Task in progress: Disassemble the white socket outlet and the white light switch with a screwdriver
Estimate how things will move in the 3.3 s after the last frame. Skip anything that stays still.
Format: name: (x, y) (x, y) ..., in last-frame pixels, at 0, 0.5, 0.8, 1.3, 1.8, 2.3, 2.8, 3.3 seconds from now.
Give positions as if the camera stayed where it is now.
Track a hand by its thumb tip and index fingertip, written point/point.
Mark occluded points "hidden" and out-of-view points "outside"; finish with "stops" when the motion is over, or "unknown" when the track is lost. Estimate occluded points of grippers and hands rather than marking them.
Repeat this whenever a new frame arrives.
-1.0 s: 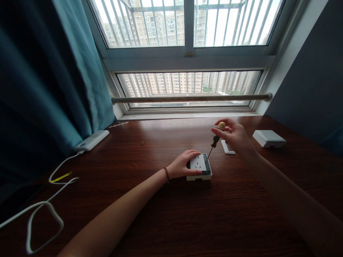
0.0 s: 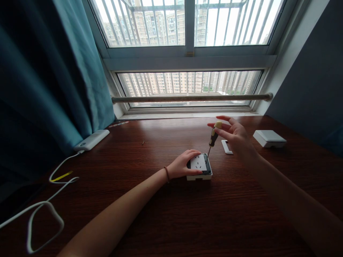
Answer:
yellow and black screwdriver: (213, 139) (213, 138) (213, 138) (216, 141) (219, 140) (221, 152) (217, 153) (215, 153)
right hand: (215, 128)/(216, 119) (215, 129)/(216, 120) (212, 130)/(215, 122) (214, 129)/(218, 122) (214, 132)/(216, 125) (210, 159)/(209, 161) (209, 165)/(207, 163) (207, 164)/(206, 162)

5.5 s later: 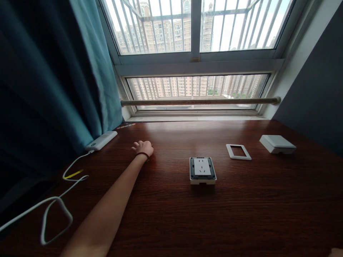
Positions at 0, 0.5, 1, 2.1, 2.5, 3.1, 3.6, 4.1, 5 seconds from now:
yellow and black screwdriver: hidden hidden (292, 139) (221, 160) (223, 159) (222, 158) (224, 159) (211, 159) (211, 159)
white and grey socket module: (202, 167) (202, 167) (202, 167) (200, 167) (199, 166) (195, 156) (196, 155) (203, 159) (203, 174)
white socket back box: (203, 181) (203, 181) (203, 181) (203, 181) (204, 180) (204, 174) (204, 174) (204, 174) (166, 149)
left hand: (150, 147)/(148, 146) (151, 147)/(146, 144) (183, 147)/(180, 138) (201, 178)/(203, 155) (201, 177)/(201, 150) (198, 164)/(194, 145) (198, 165)/(191, 140) (206, 173)/(197, 138) (162, 151)/(164, 153)

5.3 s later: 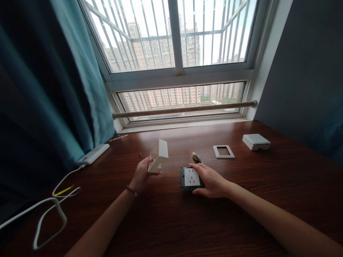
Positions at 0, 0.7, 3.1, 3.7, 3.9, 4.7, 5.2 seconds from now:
white socket back box: (159, 156) (176, 170) (120, 152) stops
white faceplate frame: (223, 152) (223, 152) (223, 152) (223, 152) (223, 152) (223, 151) (210, 151)
left hand: (155, 160)/(158, 161) (168, 167)/(164, 161) (135, 151)/(125, 149) (147, 152)/(145, 154) (153, 150)/(150, 152) (181, 162)/(181, 159) (180, 165)/(181, 162)
right hand: (195, 194)/(189, 165) (191, 195)/(194, 157) (194, 184)/(189, 167) (194, 186)/(188, 170) (195, 184)/(189, 168) (223, 160)/(222, 157) (211, 157)/(208, 158)

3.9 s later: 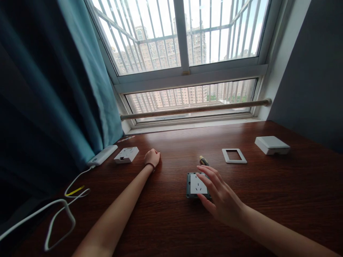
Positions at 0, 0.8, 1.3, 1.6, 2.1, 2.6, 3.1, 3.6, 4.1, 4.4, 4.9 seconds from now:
white faceplate frame: (234, 156) (234, 155) (219, 155) (197, 174) (197, 176) (197, 179) (197, 182) stops
left hand: (160, 152)/(157, 153) (188, 167)/(188, 163) (187, 170)/(188, 166) (189, 171)/(192, 173) (187, 169)/(192, 177) (189, 173)/(192, 177) (190, 175)/(193, 172) (191, 177)/(193, 174) stops
right hand: (204, 194)/(196, 176) (233, 165)/(233, 162) (221, 162)/(217, 163) (201, 190)/(194, 191) (207, 194)/(203, 160) (209, 199)/(202, 165) (210, 204)/(202, 168) (212, 204)/(201, 170) (211, 199)/(200, 166) (211, 204)/(200, 167) (205, 183)/(204, 169)

